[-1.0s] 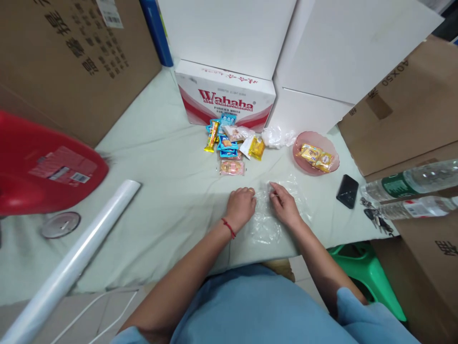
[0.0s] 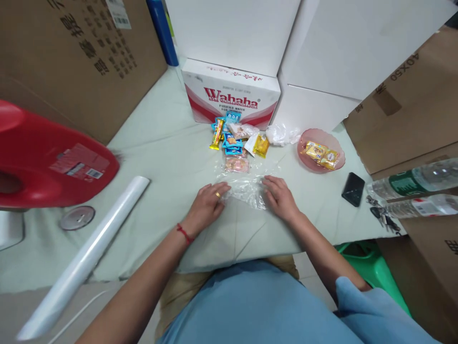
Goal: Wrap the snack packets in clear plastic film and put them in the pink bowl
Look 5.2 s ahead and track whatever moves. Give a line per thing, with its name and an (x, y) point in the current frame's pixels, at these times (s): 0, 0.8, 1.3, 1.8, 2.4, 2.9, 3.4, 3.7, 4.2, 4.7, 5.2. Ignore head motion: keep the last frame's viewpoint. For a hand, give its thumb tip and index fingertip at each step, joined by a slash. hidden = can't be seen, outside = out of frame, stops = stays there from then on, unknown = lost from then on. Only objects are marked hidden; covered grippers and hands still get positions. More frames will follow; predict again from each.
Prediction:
clear plastic film sheet: (247, 189) (250, 194) (252, 192) (250, 194) (253, 192) (254, 189) (248, 193) (248, 195) (251, 197) (248, 209) (242, 213)
yellow snack packet: (261, 145) (261, 145) (261, 145) (261, 145) (261, 145) (261, 145) (261, 145) (261, 145) (261, 145) (260, 144) (277, 152)
left hand: (223, 200)/(231, 189) (226, 199)/(229, 191) (232, 200)/(233, 187) (233, 201)/(234, 191) (232, 201)/(235, 191) (232, 201)/(235, 191) (233, 201)/(235, 191) (233, 201)/(235, 191) (234, 213)/(239, 201) (227, 224)/(233, 210) (227, 222)/(232, 207)
right hand: (267, 191)/(260, 184) (283, 207)/(276, 200) (287, 197)/(284, 196) (285, 190)/(284, 188) (282, 223)/(285, 229) (281, 201)/(288, 202) (283, 198)/(287, 197) (273, 197)/(281, 192) (293, 187)/(293, 186) (261, 166)/(260, 158) (279, 154)/(275, 149)

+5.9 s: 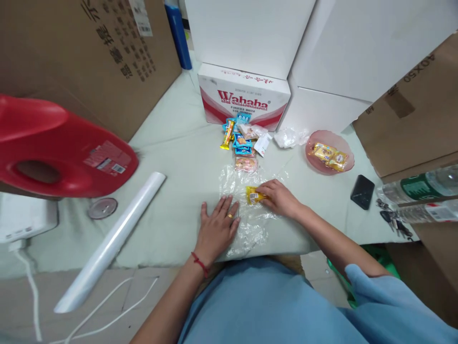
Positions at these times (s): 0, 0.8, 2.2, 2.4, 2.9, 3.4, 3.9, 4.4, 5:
clear plastic film sheet: (252, 210) (262, 199) (265, 187) (264, 187) (252, 193) (264, 193) (271, 195) (242, 189) hidden
left hand: (237, 218)/(241, 203) (226, 221)/(232, 222) (250, 203)/(259, 196) (251, 203)/(260, 196) (220, 192)/(224, 187) (250, 196)/(254, 189) (259, 208)/(260, 189) (243, 214)/(248, 200) (221, 229)/(228, 224)
right hand: (260, 199)/(251, 190) (281, 215)/(276, 216) (261, 172)/(262, 163) (260, 173)/(259, 172) (264, 205)/(248, 202) (262, 208)/(253, 209) (287, 198)/(289, 199) (237, 190)/(241, 189) unknown

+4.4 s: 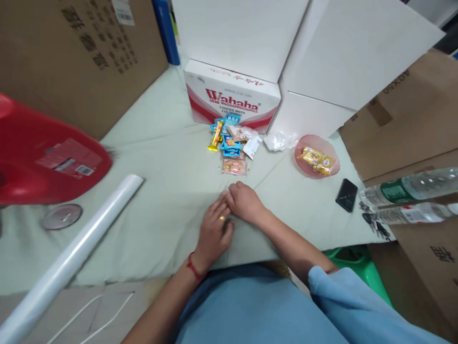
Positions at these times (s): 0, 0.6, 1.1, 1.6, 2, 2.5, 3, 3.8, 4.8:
clear plastic film sheet: (276, 140) (276, 140) (276, 140) (276, 140) (273, 139) (246, 181) (244, 186) (241, 189) (247, 201)
left hand: (230, 220)/(237, 205) (207, 237)/(214, 232) (210, 234)/(215, 230) (210, 234)/(215, 230) (204, 237)/(211, 232) (247, 189)/(241, 181) (239, 184)/(234, 188) (236, 184)/(232, 187) (231, 183)/(225, 182)

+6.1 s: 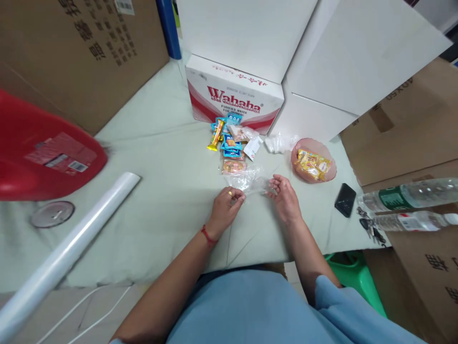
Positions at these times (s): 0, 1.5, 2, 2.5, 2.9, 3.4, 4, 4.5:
clear plastic film sheet: (249, 183) (248, 196) (256, 184) (253, 189) (259, 190) (260, 199) (254, 201) (243, 203)
left hand: (243, 197)/(244, 200) (236, 192)/(239, 183) (233, 183)/(228, 185) (236, 187)/(232, 186) (239, 190)/(234, 189) (224, 180)/(217, 184) (218, 194)/(208, 197) (208, 230)/(218, 226)
right hand: (278, 181)/(273, 178) (270, 201)/(276, 203) (289, 192)/(293, 192) (284, 195)/(289, 174) (275, 171)/(274, 172) (295, 192)/(297, 194) (285, 181)/(287, 184) (262, 182)/(269, 183)

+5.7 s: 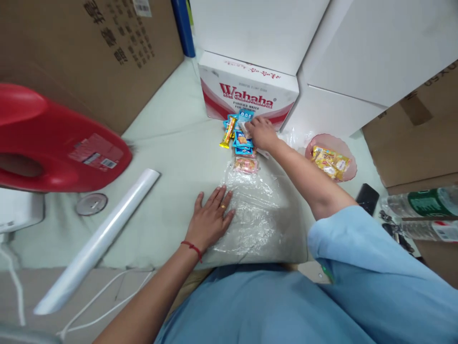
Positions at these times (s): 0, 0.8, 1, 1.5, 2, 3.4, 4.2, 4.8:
pale pink snack packet: (248, 129) (255, 212) (252, 215) (259, 214) stops
long yellow snack bar: (228, 133) (228, 133) (228, 133) (228, 133) (228, 133) (263, 196) (249, 205) (249, 207)
blue snack packets: (243, 143) (243, 143) (243, 143) (243, 143) (252, 140) (257, 141) stops
right hand: (252, 132)/(247, 128) (260, 214)/(257, 194) (257, 220)/(248, 204) (251, 172)/(250, 162) (254, 147)/(252, 138) (268, 203)/(260, 191) (252, 217)/(248, 200) (251, 219)/(249, 202)

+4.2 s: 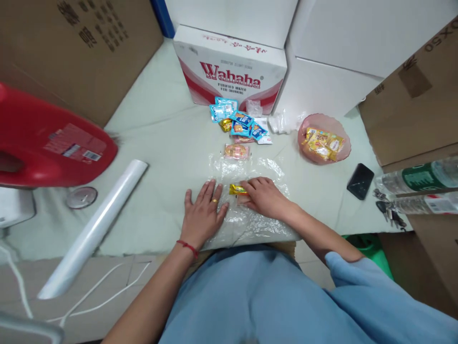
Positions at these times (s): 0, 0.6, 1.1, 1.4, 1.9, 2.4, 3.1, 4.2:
clear plastic film sheet: (249, 201) (249, 201) (249, 201) (249, 201) (249, 201) (249, 201) (246, 203) (252, 184)
long yellow snack bar: (241, 190) (241, 192) (241, 194) (247, 181) (244, 181) (246, 185) (250, 189) (248, 175)
left hand: (225, 203)/(224, 184) (225, 203)/(224, 185) (224, 202)/(222, 183) (209, 209)/(217, 189) (199, 217)/(218, 206) (195, 225)/(212, 211) (205, 234)/(214, 227) (232, 185)/(233, 174)
right hand: (244, 202)/(240, 185) (244, 204)/(241, 187) (245, 206)/(240, 184) (263, 214)/(259, 193) (258, 185)/(251, 181) (255, 190)/(249, 185) (269, 239)/(267, 226) (255, 171)/(253, 167)

